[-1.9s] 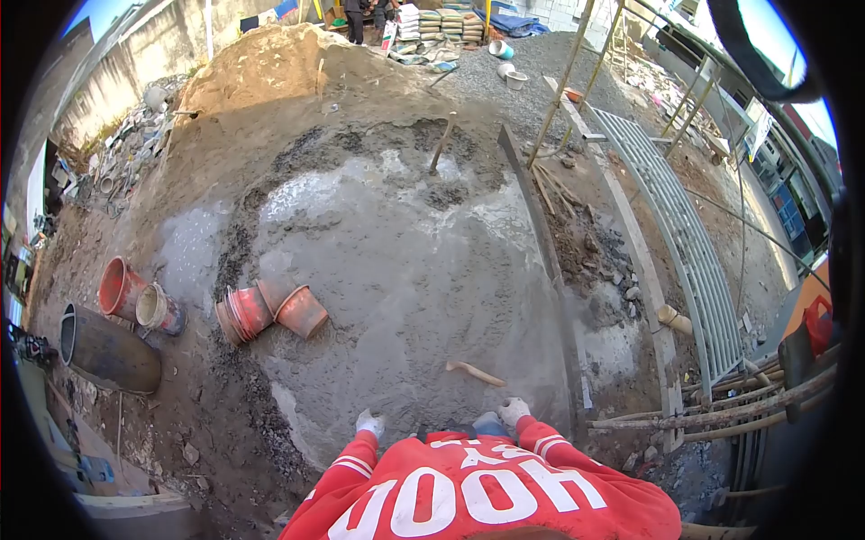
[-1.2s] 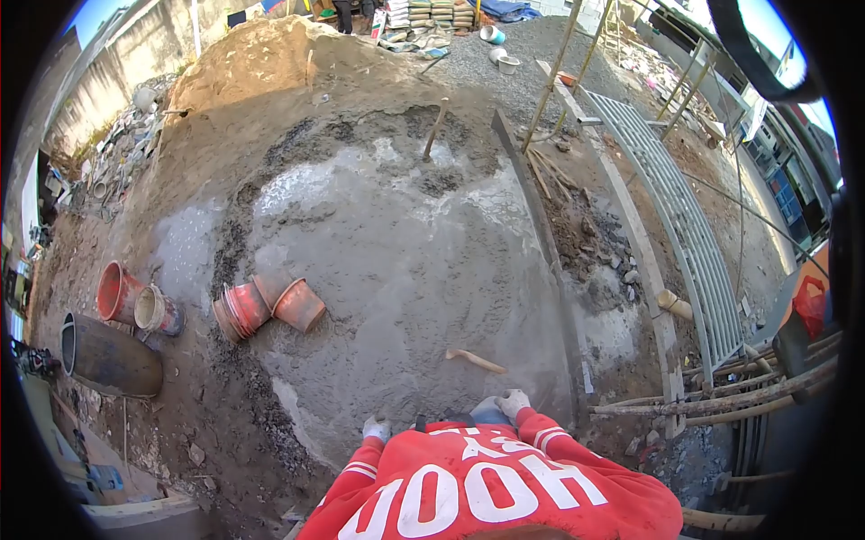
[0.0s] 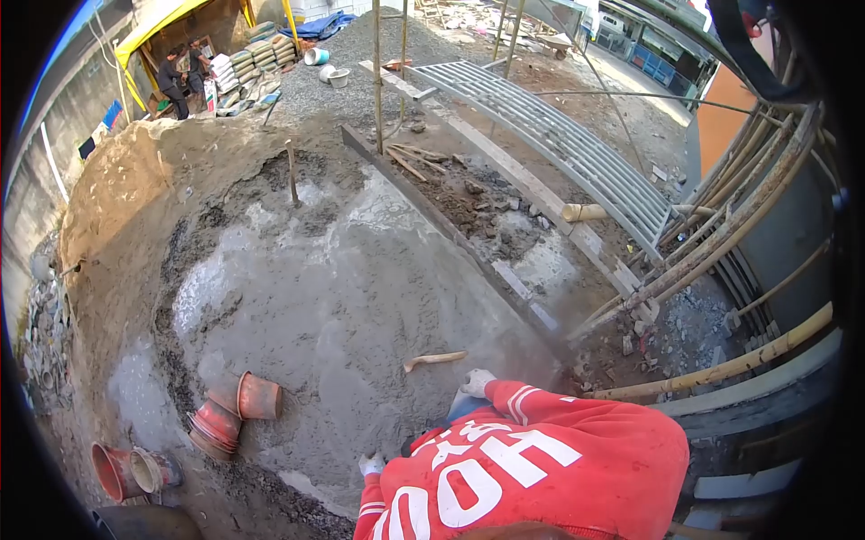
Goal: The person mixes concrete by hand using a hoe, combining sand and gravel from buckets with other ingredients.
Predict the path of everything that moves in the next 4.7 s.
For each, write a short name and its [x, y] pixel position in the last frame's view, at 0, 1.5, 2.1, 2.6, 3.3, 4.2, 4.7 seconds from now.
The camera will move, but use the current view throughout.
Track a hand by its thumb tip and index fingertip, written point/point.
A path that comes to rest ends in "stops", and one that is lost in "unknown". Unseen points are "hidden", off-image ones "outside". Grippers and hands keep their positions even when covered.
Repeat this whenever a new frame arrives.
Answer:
wooden-handled hoe: [446, 358] [446, 358] [446, 358] [452, 353] [492, 360] [471, 296] [430, 365]
left hand: [378, 452]/[374, 448] [380, 452]/[377, 449] [400, 447]/[395, 444] [410, 369]/[405, 359] [490, 348]/[491, 355] [475, 347]/[468, 343] [430, 405]/[423, 407]
right hand: [460, 391]/[467, 383] [461, 388]/[467, 385] [495, 399]/[499, 398] [527, 396]/[530, 396] [495, 346]/[494, 356] [455, 297]/[458, 301] [419, 379]/[421, 383]

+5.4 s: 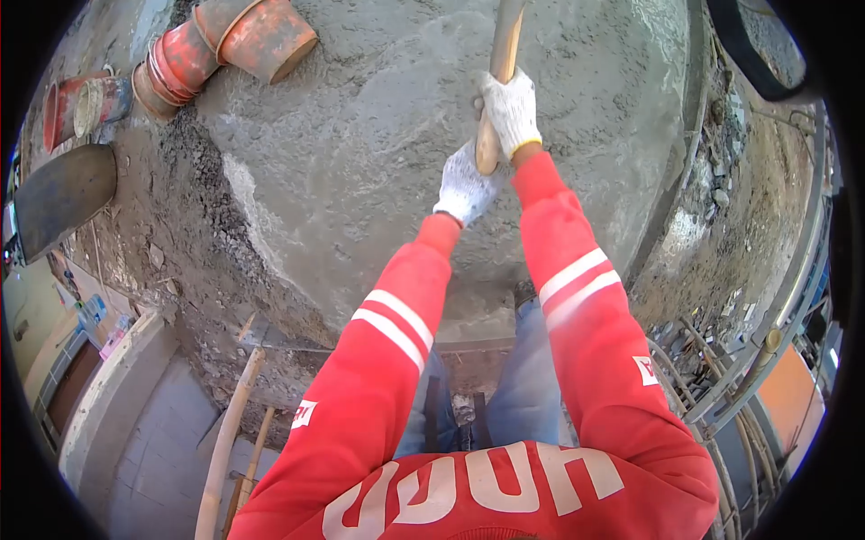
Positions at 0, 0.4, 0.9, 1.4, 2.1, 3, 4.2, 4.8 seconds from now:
wooden-handled hoe: [504, 57] [498, 210] [425, 250] [264, 183] [519, 238] [287, 214] [189, 214] [396, 228]
left hand: [505, 163]/[494, 148] [483, 274]/[495, 278] [450, 263]/[450, 273] [299, 177]/[299, 182] [540, 237]/[541, 246] [316, 217]/[325, 221] [203, 191]/[206, 194] [390, 202]/[394, 211]
right hand: [477, 74]/[486, 79] [488, 241]/[489, 248] [463, 372]/[479, 349] [322, 215]/[331, 206] [592, 343]/[603, 333] [339, 265]/[351, 252] [250, 227]/[251, 212] [480, 291]/[489, 274]

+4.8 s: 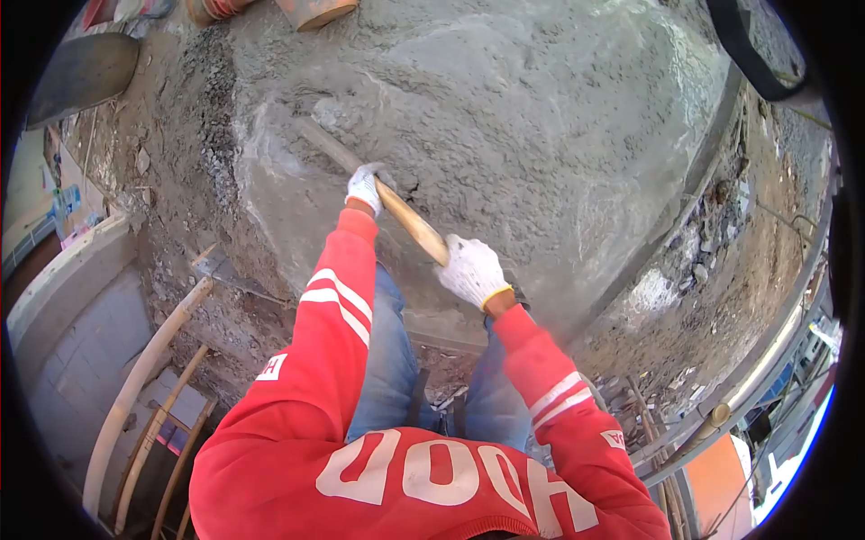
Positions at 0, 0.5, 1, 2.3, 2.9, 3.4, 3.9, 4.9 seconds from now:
wooden-handled hoe: [376, 186] [512, 302] [230, 152] [252, 146] [281, 171] [492, 219] [547, 266] [368, 129]
left hand: [379, 161]/[380, 170] [544, 313]/[542, 315] [237, 141]/[239, 142] [249, 141]/[251, 138] [309, 174]/[307, 181] [503, 208]/[507, 216] [561, 265]/[568, 269] [387, 132]/[393, 138]
right hand: [439, 268]/[453, 255] [572, 399]/[582, 375] [330, 229]/[335, 212] [334, 228]/[342, 214] [312, 223]/[330, 219] [572, 313]/[580, 298] [594, 377]/[603, 367] [416, 189]/[421, 182]

